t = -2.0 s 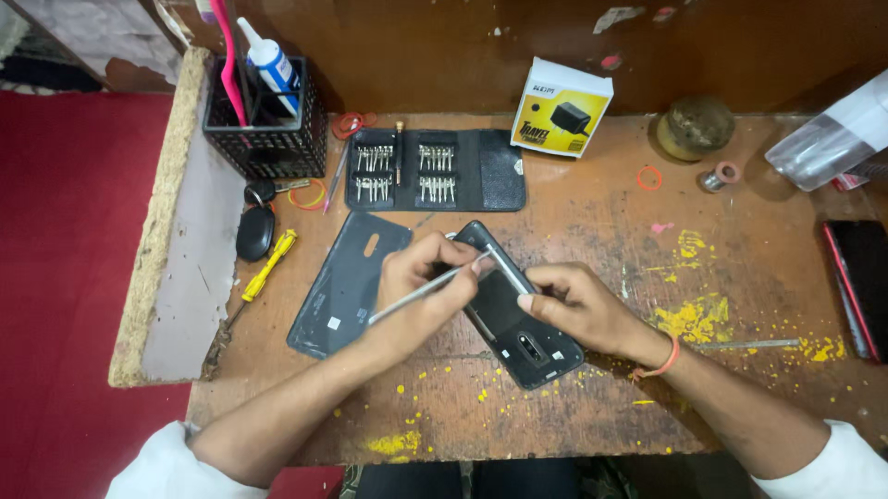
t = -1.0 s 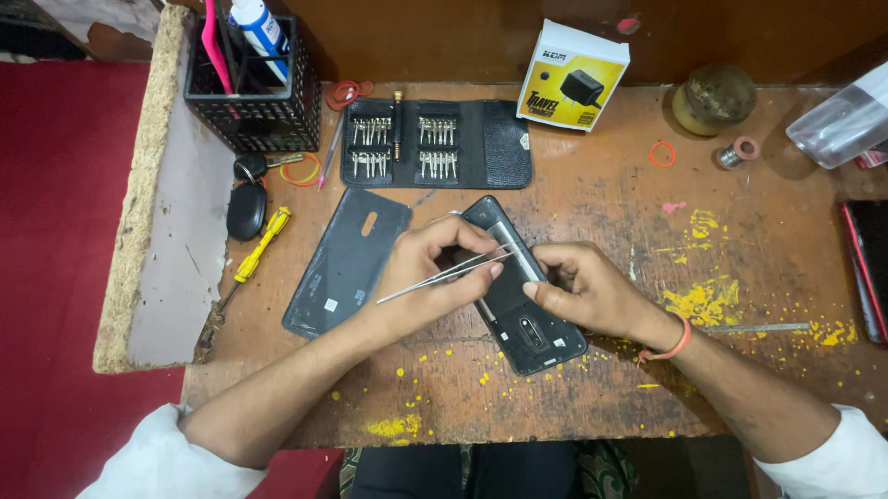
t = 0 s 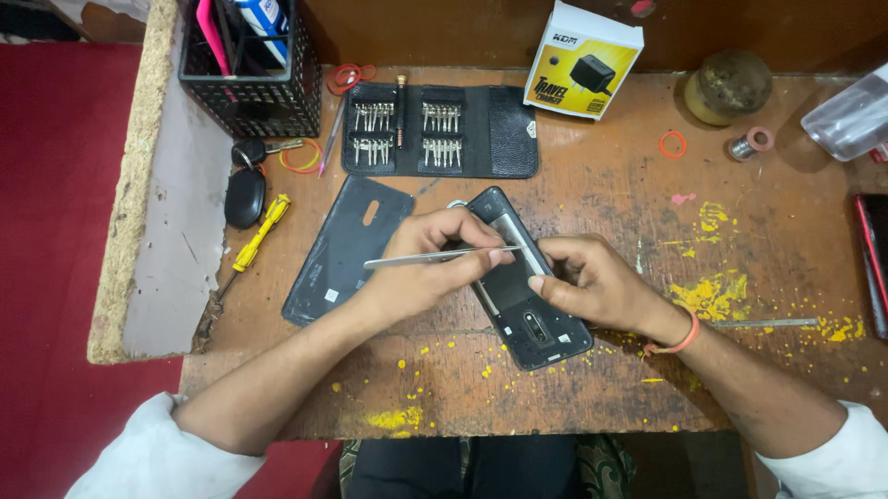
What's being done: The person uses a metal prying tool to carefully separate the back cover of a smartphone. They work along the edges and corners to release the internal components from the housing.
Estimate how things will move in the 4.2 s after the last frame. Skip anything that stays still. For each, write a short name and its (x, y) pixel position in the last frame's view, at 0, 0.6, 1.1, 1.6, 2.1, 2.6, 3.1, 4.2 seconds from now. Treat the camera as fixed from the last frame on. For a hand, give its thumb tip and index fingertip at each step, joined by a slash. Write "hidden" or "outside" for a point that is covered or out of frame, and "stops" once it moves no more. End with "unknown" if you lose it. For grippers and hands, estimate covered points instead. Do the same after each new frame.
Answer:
metal tweezers: (441, 256) (450, 263) (449, 278) (452, 286) (446, 295) (453, 298) (459, 315) (436, 273)
left hand: (494, 258)/(498, 256) (506, 265)/(505, 260) (503, 274)/(492, 264) (508, 281)/(498, 274) (498, 269)/(487, 263) (502, 279)/(483, 274) (510, 285)/(504, 274) (475, 237)/(460, 232)
right hand: (534, 285)/(528, 281) (536, 285)/(529, 280) (535, 293)/(541, 289) (541, 299)/(544, 289) (540, 295)/(540, 285) stops

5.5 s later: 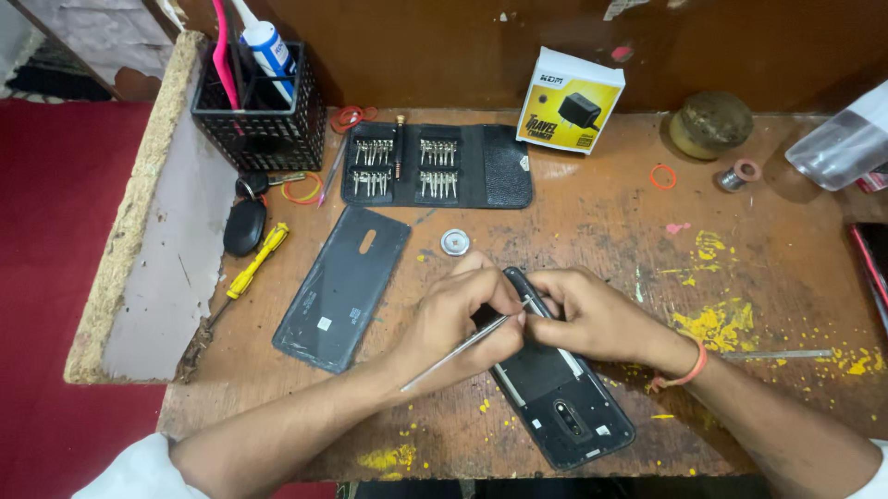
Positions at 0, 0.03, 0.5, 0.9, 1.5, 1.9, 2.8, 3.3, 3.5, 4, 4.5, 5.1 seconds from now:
metal tweezers: (466, 345) (466, 346) (460, 346) (456, 336) (455, 332) (449, 323) (437, 305) (434, 299) (436, 307) (440, 314) (463, 341) (455, 344)
left hand: (517, 328)/(502, 317) (518, 328)/(503, 317) (517, 324)/(498, 315) (509, 302)/(493, 291) (508, 309)/(495, 295) (505, 300)/(486, 287) (498, 285)/(483, 286) (497, 281)/(481, 285) (502, 286)/(487, 291) (503, 288)/(483, 295) (508, 305)/(485, 296) (502, 312)/(482, 307)
right hand: (529, 327)/(532, 320) (529, 327)/(530, 318) (533, 324)/(528, 313) (528, 322)/(520, 313) (531, 323)/(527, 317) (527, 323)/(529, 317) (524, 324)/(525, 315) (525, 324)/(526, 317) (525, 328)/(532, 320) (526, 323)/(527, 319) (529, 326)/(530, 322) (530, 317)/(553, 308)

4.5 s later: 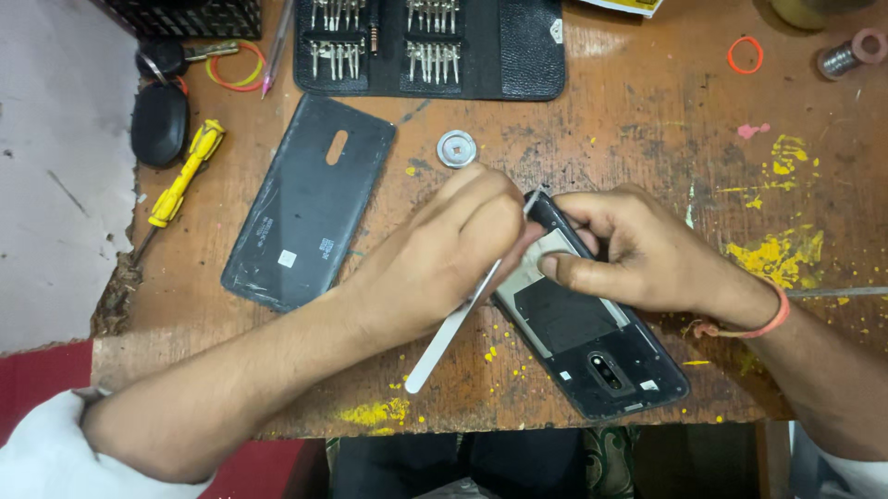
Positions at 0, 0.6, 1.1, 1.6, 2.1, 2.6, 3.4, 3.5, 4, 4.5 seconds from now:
metal tweezers: (472, 298) (461, 301) (433, 256) (461, 287) (507, 309) (503, 302) (497, 300) (498, 301) (488, 286) (487, 293)
left hand: (536, 248)/(506, 238) (526, 257)/(500, 251) (503, 187)/(481, 178) (548, 264)/(529, 189) (556, 283)/(534, 217) (555, 282)/(534, 219) (554, 288)/(529, 221) (555, 285)/(531, 217) (555, 275)/(538, 206) (549, 273)/(533, 205)
right hand: (551, 266)/(551, 260) (552, 255)/(582, 243) (559, 221)/(556, 216) (568, 207)/(562, 193) (549, 238)/(569, 215) (550, 230)/(562, 209) (575, 213)/(566, 224) (578, 213)/(569, 229) (612, 152)/(594, 125) (573, 216)/(568, 200)

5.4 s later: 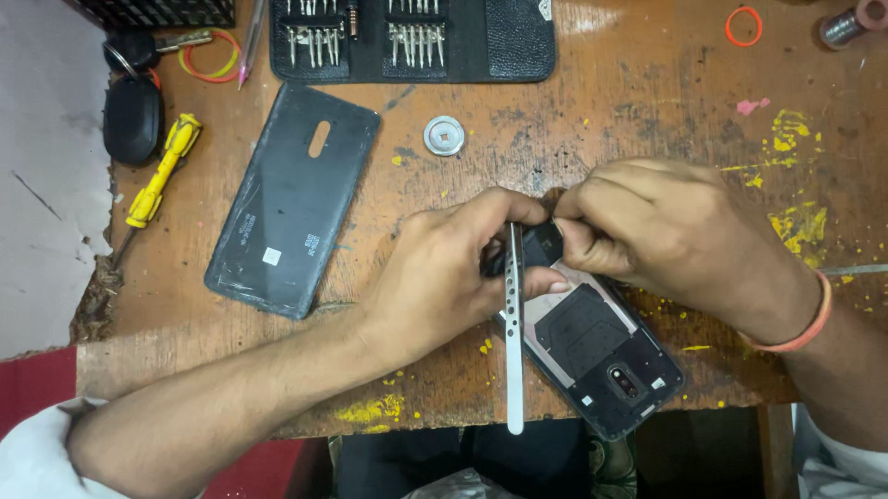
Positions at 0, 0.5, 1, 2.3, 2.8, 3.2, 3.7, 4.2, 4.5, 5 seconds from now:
black smartphone with exposed back: (579, 327) (579, 327) (582, 326) (586, 304) (583, 306) (596, 295) (600, 290) (591, 281) (578, 278) (572, 278)
metal tweezers: (513, 316) (526, 308) (516, 311) (510, 314) (406, 287) (456, 310) (492, 313) (509, 339) (504, 325) (514, 353)
left hand: (564, 288)/(535, 216) (560, 286)/(527, 222) (561, 280)/(534, 218) (536, 272)/(501, 224) (492, 222)/(503, 185) (528, 275)/(500, 264) (519, 303)/(516, 271) (555, 300)/(540, 260) (524, 300)/(540, 270) (536, 319)/(555, 280)
right hand: (558, 238)/(583, 216) (571, 221)/(565, 216) (601, 160)/(585, 155) (595, 238)/(579, 233) (604, 308)/(625, 288) (611, 294)/(638, 281) (610, 292)/(651, 269) (602, 282)/(640, 266) (612, 287)/(621, 266) (609, 291)/(619, 270)

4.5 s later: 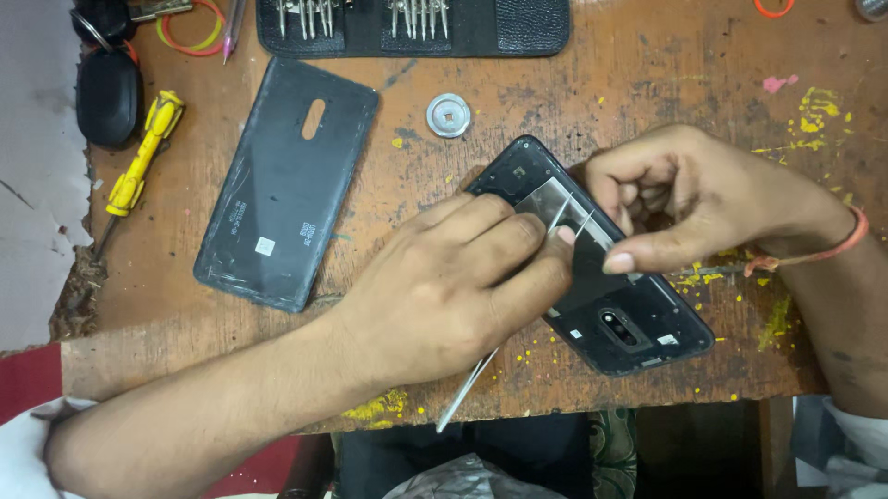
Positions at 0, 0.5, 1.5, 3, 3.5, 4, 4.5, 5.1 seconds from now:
black smartphone with exposed back: (586, 259) (579, 260) (573, 275) (570, 270) (569, 270) (570, 268) (565, 271) (586, 277)
metal tweezers: (509, 317) (520, 348) (518, 345) (511, 334) (509, 336) (510, 345) (489, 256) (474, 249)
left hand: (531, 289)/(550, 256) (544, 310)/(567, 269) (563, 298)/(570, 278) (545, 295)/(555, 279) (544, 294)/(553, 274) (551, 294)/(561, 277) (516, 243)/(555, 162) (533, 199)/(537, 135)
right hand: (623, 270)/(633, 246) (620, 274)/(631, 251) (609, 271)/(610, 252) (599, 270)/(608, 248) (597, 270)/(607, 248) (597, 273)/(607, 248) (600, 265)/(607, 238) (600, 220)/(583, 201)

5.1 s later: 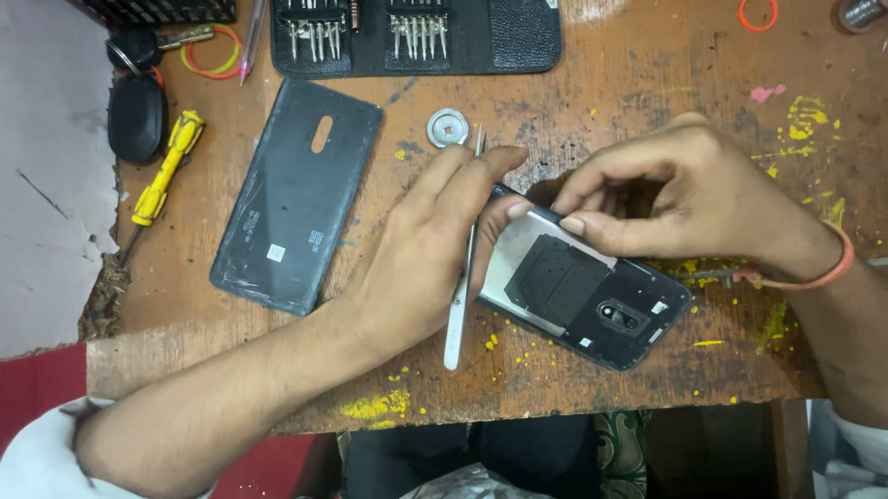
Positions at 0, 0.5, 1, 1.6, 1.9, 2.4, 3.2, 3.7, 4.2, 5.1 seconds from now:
black smartphone with exposed back: (573, 280) (569, 281) (585, 281) (589, 282) (589, 264) (586, 265) (581, 271) stops
metal tweezers: (466, 254) (461, 255) (464, 247) (460, 235) (470, 299) (449, 264) (448, 265) (449, 259) (441, 254) (448, 261)
left hand: (519, 208)/(521, 150) (510, 203)/(519, 152) (519, 214)/(532, 145) (542, 219)/(527, 107) (518, 247)/(500, 227) (518, 225)/(491, 220) (515, 223)/(491, 225) (512, 218)/(489, 213) (510, 215)/(486, 214) (502, 217)/(487, 211)
right hand: (587, 229)/(572, 211) (577, 223)/(597, 216) (607, 165)/(583, 128) (571, 257)/(516, 218) (584, 236)/(532, 191) (578, 239)/(533, 190) stops

